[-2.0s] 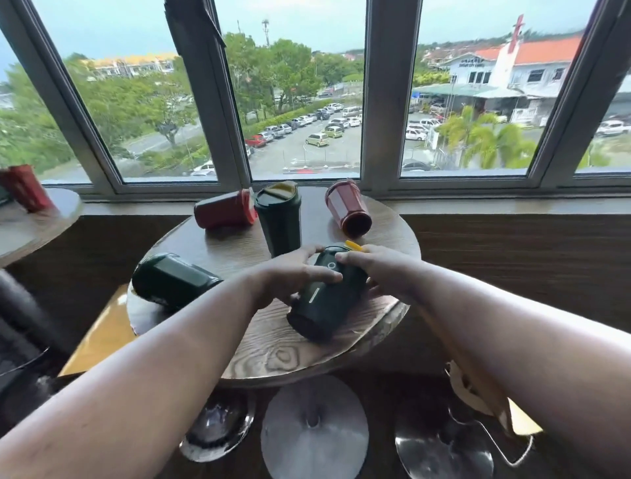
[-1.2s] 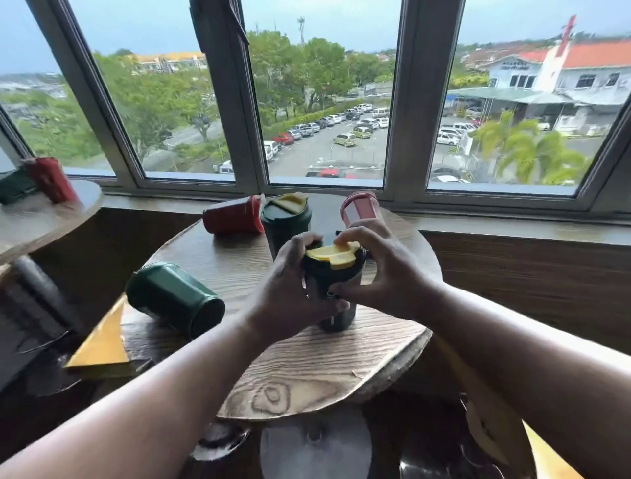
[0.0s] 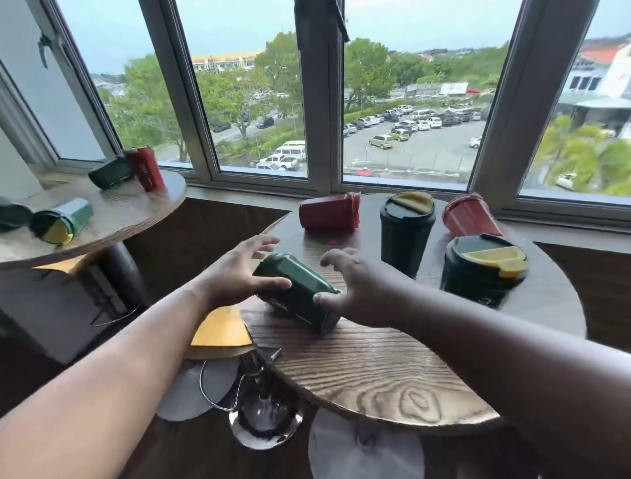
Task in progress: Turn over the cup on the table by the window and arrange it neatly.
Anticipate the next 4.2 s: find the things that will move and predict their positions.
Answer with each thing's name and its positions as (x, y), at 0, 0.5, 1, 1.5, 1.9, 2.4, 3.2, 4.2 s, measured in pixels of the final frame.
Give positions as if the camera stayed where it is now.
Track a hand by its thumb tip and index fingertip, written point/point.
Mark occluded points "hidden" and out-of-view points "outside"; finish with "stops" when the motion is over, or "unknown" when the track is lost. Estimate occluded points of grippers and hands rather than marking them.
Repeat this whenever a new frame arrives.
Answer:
green tumbler with yellow lid flap: (297, 291) (297, 286) (368, 286) (385, 290) (387, 291) stops
red tumbler with white lid flap: (471, 217) (471, 217) (471, 217) (471, 217) (471, 217) (471, 217) (469, 231) (481, 228)
left hand: (291, 284)/(281, 243) (284, 300)/(298, 257) (364, 295)/(388, 228) (401, 295)/(415, 236) (408, 298)/(421, 242) (475, 247)/(474, 208) (494, 212)/(465, 184) (503, 221)/(499, 182)
right hand: (310, 298)/(316, 257) (300, 300)/(311, 269) (366, 262)/(376, 230) (388, 269)/(399, 249) (397, 275)/(403, 252) (497, 219)/(493, 212) (506, 216)/(500, 225) (513, 229)/(515, 190)

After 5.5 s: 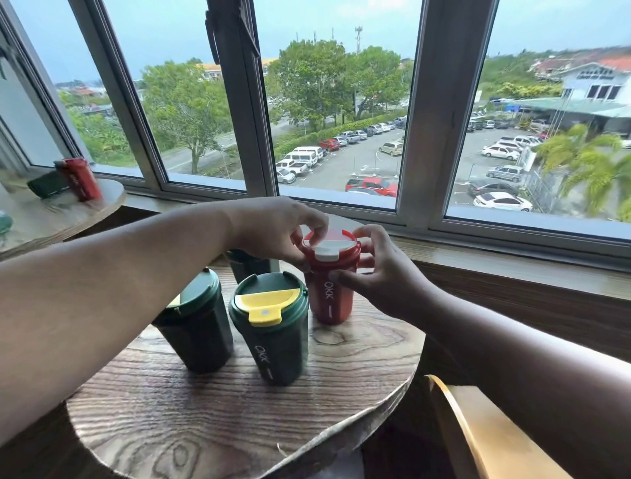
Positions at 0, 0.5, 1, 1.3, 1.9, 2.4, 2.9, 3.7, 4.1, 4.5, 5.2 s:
red tumbler with white lid flap: (216, 233) (216, 233) (216, 233) (216, 233) (223, 233) (197, 230) (186, 264) (178, 268) (180, 271) (183, 276) (183, 276)
left hand: (312, 266)/(315, 247) (310, 272)/(316, 244) (234, 214)/(230, 200) (201, 225)/(206, 202) (222, 250)/(232, 216) (198, 249)/(206, 215) (191, 276)/(191, 234) (160, 272)/(184, 235) (156, 277)/(185, 237) (124, 271)/(166, 223) (146, 325)/(206, 254)
right hand: (331, 274)/(351, 235) (331, 260)/(350, 236) (286, 224)/(296, 209) (223, 212)/(235, 202) (215, 224)/(233, 211) (179, 220)/(209, 205) (151, 235)/(185, 221) (158, 240)/(187, 220) (163, 245)/(191, 223) (154, 253)/(184, 240) (151, 318)/(196, 271)

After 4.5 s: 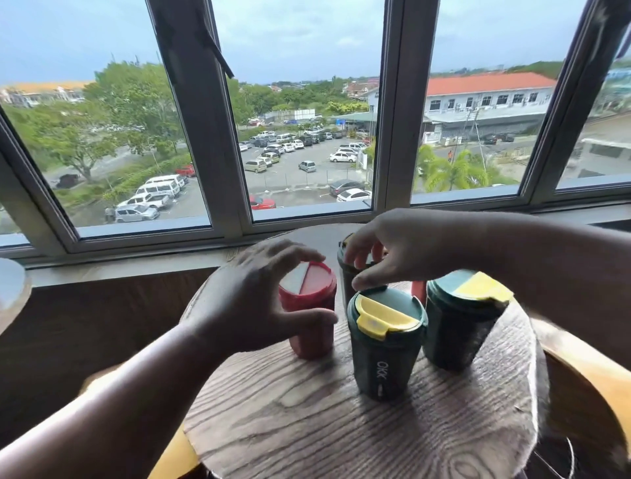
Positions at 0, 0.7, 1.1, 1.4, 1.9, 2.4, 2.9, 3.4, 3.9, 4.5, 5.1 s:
green tumbler with yellow lid flap: (385, 343) (386, 341) (391, 332) (394, 328) stops
green tumbler with yellow lid flap: (357, 269) (357, 269) (357, 269) (357, 269) (369, 262) (360, 255) (361, 251) (368, 251) (390, 253) stops
red tumbler with white lid flap: (419, 291) (419, 291) (419, 291) (419, 291) (419, 291) (419, 291) (419, 291) (419, 291) (431, 254) (423, 252) (423, 250)
left hand: (339, 314)/(321, 254) (406, 355)/(390, 269) (423, 349)/(391, 271) (370, 246)/(369, 223) (365, 276)/(361, 231) (373, 258)/(342, 227) (370, 249)/(339, 224) (376, 248)/(338, 215) (443, 254)/(428, 218) (434, 259)/(426, 211) (352, 263)/(344, 231)
right hand: (348, 285)/(343, 266) (414, 345)/(384, 290) (419, 326)/(384, 282) (405, 254)/(394, 241) (384, 260)/(373, 232) (377, 243)/(356, 221) (376, 236)/(353, 217) (378, 235)/(357, 211) (441, 232)/(440, 220) (426, 236)/(435, 247) (413, 239)/(404, 217)

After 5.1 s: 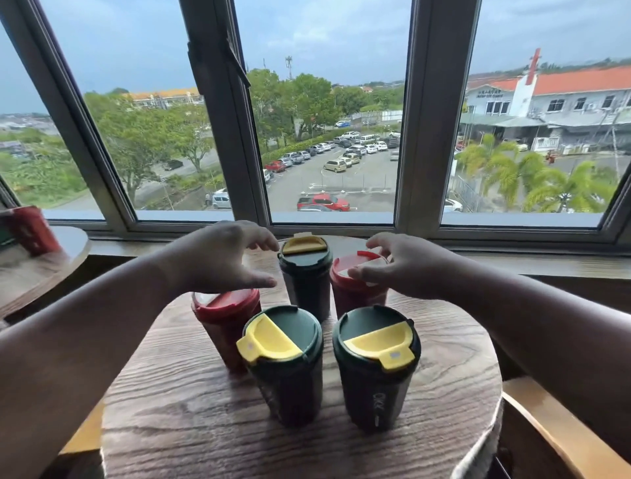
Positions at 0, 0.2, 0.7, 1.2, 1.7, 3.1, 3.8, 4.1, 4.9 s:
red tumbler with white lid flap: (359, 283) (347, 292) (347, 292) (347, 292) (347, 292) (347, 292) (359, 273) stops
red tumbler with white lid flap: (228, 326) (228, 326) (230, 319) (254, 298) (251, 305) (261, 294) stops
left hand: (276, 285)/(282, 249) (244, 299)/(254, 261) (229, 330)/(238, 270) (261, 320)/(261, 267) (277, 338)/(287, 283) (281, 280)/(271, 253) (288, 277)/(262, 263) (287, 278)/(270, 255) (291, 283)/(275, 270)
right hand: (349, 270)/(364, 242) (323, 269)/(325, 241) (240, 301)/(241, 277) (266, 290)/(259, 267) (313, 327)/(326, 305) (339, 270)/(351, 240) (360, 287)/(336, 255) (346, 276)/(354, 244) (368, 282)/(333, 252)

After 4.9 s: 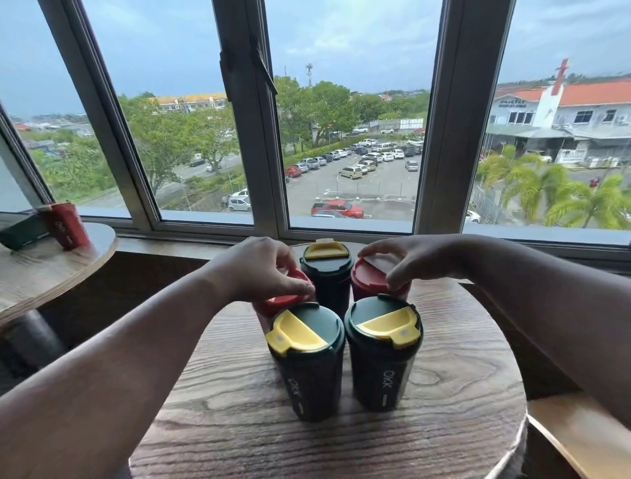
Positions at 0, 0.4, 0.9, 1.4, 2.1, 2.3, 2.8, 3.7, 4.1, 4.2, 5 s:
red tumbler with white lid flap: (282, 301) (279, 304) (279, 304) (278, 297) (299, 296) (299, 296) (299, 296) (299, 296) (299, 296) (299, 296) (282, 299)
left hand: (315, 287)/(298, 274) (340, 289)/(335, 237) (343, 284)/(328, 231) (280, 317)/(291, 268) (303, 354)/(314, 284) (311, 392)/(332, 289) (316, 391)/(326, 288) (327, 386)/(331, 285) (302, 333)/(303, 284) (311, 376)/(316, 290) (275, 326)/(276, 263)
right hand: (391, 290)/(356, 258) (366, 278)/(362, 257) (373, 273)/(365, 253) (333, 267)/(324, 243) (353, 268)/(361, 263) (363, 347)/(373, 307) (376, 358)/(376, 291) (384, 358)/(395, 297) (395, 321)/(401, 289) (393, 334)/(396, 293) (389, 276)/(394, 249)

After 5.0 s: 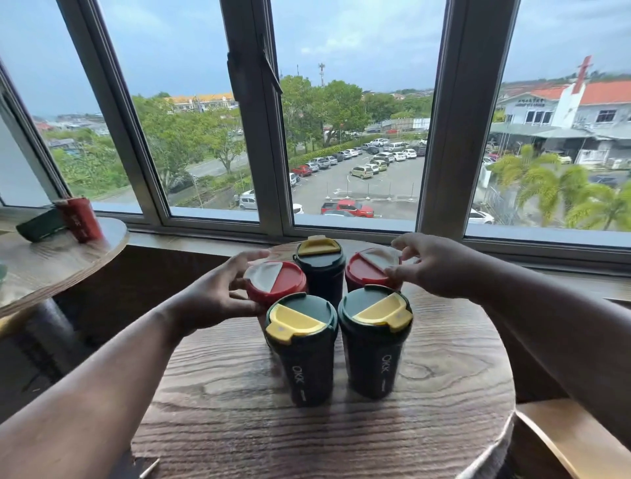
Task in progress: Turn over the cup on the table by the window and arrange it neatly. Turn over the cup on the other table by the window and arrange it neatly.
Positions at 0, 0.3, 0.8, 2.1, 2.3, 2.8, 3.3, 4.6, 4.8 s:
green tumbler with yellow lid flap: hidden hidden outside outside outside outside outside (25, 264) (29, 264)
left hand: (269, 316)/(273, 257) (269, 313)/(269, 258) (262, 267)/(268, 254) outside outside outside outside outside outside
right hand: (381, 271)/(388, 245) (380, 273)/(388, 247) (385, 251)/(387, 239) outside outside outside outside outside outside

